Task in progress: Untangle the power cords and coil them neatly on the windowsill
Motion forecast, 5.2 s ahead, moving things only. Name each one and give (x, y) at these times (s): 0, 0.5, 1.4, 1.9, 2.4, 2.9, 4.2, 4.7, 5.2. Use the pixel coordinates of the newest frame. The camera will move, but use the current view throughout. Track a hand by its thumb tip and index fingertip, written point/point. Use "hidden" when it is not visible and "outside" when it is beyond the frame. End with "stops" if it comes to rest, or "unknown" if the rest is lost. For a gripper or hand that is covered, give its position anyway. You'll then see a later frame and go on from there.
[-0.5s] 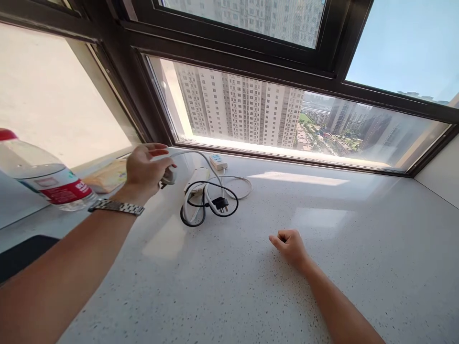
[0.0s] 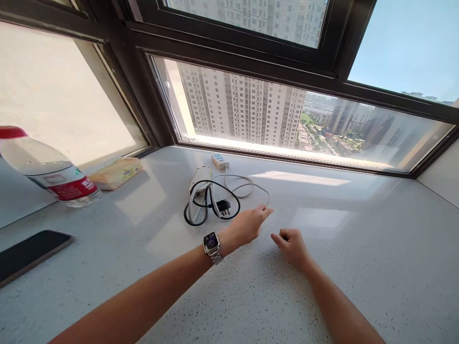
white power strip with grey cord: (228, 187) (238, 202) (239, 211) (230, 214) (206, 188) (243, 178) (282, 219) (303, 228) (313, 233)
cream power strip with black cord: (209, 198) (209, 198) (209, 198) (203, 200) (196, 203) (208, 192) (216, 204) (211, 199) (205, 193)
left hand: (257, 222)/(272, 213) (263, 282)/(263, 285) (205, 217)/(205, 223) (194, 188)/(193, 198) (134, 83)/(189, 101) (256, 118)/(262, 121) (223, 166)/(215, 177) unknown
right hand: (273, 235)/(287, 245) (263, 245)/(265, 228) (289, 236)/(279, 232) (283, 233)/(279, 231) (285, 228)/(282, 233) (252, 209)/(273, 178) (376, 202)/(378, 229) unknown

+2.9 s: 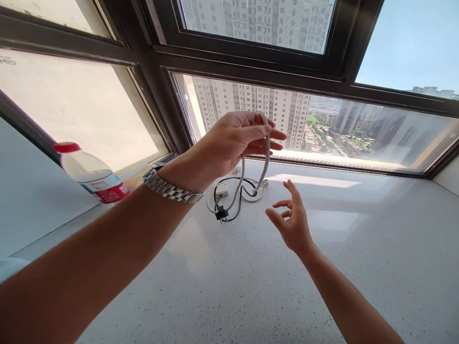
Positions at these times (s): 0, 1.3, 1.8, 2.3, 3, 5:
white power strip with grey cord: (258, 182) (294, 220) (313, 229) (323, 234) (285, 226) (304, 210)
cream power strip with black cord: (228, 195) (230, 206) (226, 201) (222, 195) (229, 199) (241, 207)
left hand: (269, 127)/(274, 129) (236, 169)/(229, 180) unknown
right hand: (266, 210)/(284, 181) (386, 203)/(389, 229) unknown

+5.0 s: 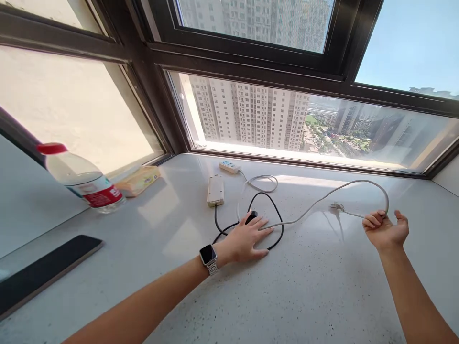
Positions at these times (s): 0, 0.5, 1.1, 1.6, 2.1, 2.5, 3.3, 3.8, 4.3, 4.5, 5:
white power strip with grey cord: (305, 212) (313, 212) (325, 211) (289, 194) (271, 205) (303, 220) (312, 220) (320, 230) (332, 235) (318, 230) (286, 214)
cream power strip with black cord: (240, 210) (220, 197) (200, 189) stops
left hand: (268, 257)/(276, 232) (232, 214)/(233, 207) (295, 198)/(296, 197) (270, 164)/(276, 175) (147, 138)/(189, 161) (44, 148)/(135, 164) (248, 154)/(254, 165) (268, 167)/(263, 179) (334, 230)/(322, 219) (335, 221)/(323, 212) (291, 174)/(285, 197)

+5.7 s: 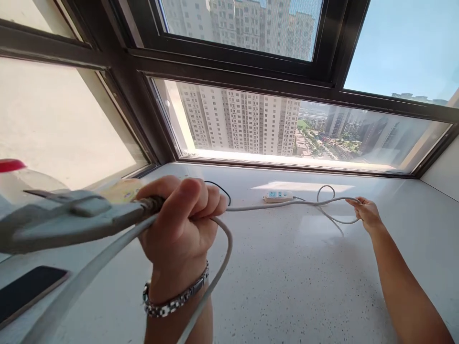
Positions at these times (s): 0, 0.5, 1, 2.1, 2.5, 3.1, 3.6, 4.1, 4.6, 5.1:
white power strip with grey cord: (247, 207) (276, 215) (313, 267) (232, 228) (252, 222) (292, 222) (299, 216) (302, 216) (306, 221) (317, 234)
left hand: (210, 178)/(174, 216) (228, 169)/(210, 197) (324, 227)/(313, 236) (211, 157)/(221, 194) (254, 167)/(246, 198) (277, 183)/(261, 201) (289, 201)/(276, 208) (306, 222)/(296, 220) (298, 202)/(288, 208) (297, 196)/(281, 207)
right hand: (346, 199)/(354, 205) (347, 206)/(351, 206) (353, 212)/(341, 230) (309, 226)/(315, 229) (322, 206)/(325, 196) (320, 227)/(313, 227) (334, 195)/(327, 206) (330, 201)/(333, 214) (355, 194)/(324, 202) (284, 237)/(281, 225)

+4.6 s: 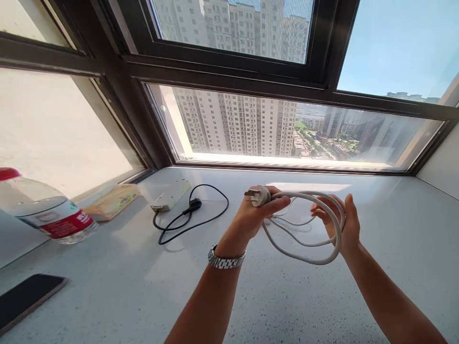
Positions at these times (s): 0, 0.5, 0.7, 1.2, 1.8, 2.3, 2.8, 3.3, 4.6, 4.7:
white power strip with grey cord: (301, 220) (308, 235) (277, 215) (239, 195) (289, 215) hidden (329, 278) (327, 268) (263, 226) (260, 226)
left hand: (292, 201)/(283, 207) (291, 195)/(276, 207) (261, 178)/(249, 188) (178, 158)/(171, 189) (266, 201)/(259, 203) (302, 224)/(301, 226) (332, 250)/(330, 239) (315, 220)/(308, 220) (268, 198)/(266, 191) (266, 198)/(262, 192)
right hand: (348, 192)/(319, 201) (281, 237)/(279, 225) (293, 225)/(304, 233) (335, 194)/(340, 202) (353, 206)/(367, 223) (350, 262)/(391, 271) (331, 202)/(322, 221) (343, 201)/(308, 204) (277, 225)/(277, 215) (274, 226)/(274, 214)

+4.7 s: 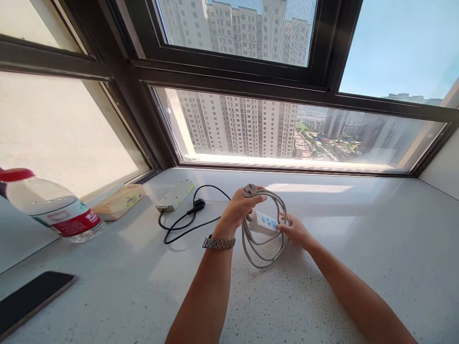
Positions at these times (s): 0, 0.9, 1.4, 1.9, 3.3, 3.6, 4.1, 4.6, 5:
white power strip with grey cord: (264, 226) (271, 239) (322, 228) (408, 206) (392, 226) stops
cream power strip with black cord: (189, 205) (189, 205) (189, 205) (189, 205) (191, 206) (207, 213) (214, 214) (203, 197) (201, 202)
left hand: (269, 199)/(265, 193) (267, 195)/(260, 204) (276, 200)/(272, 201) (280, 204)/(276, 205) (200, 218)/(189, 222) (220, 240)/(214, 217) (226, 231)/(222, 228) (186, 205)/(195, 213) (197, 213)/(200, 219)
right hand: (277, 226)/(276, 214) (271, 237)/(275, 239) (328, 223)/(322, 228) (403, 212)/(406, 209) (272, 273)/(291, 279) stops

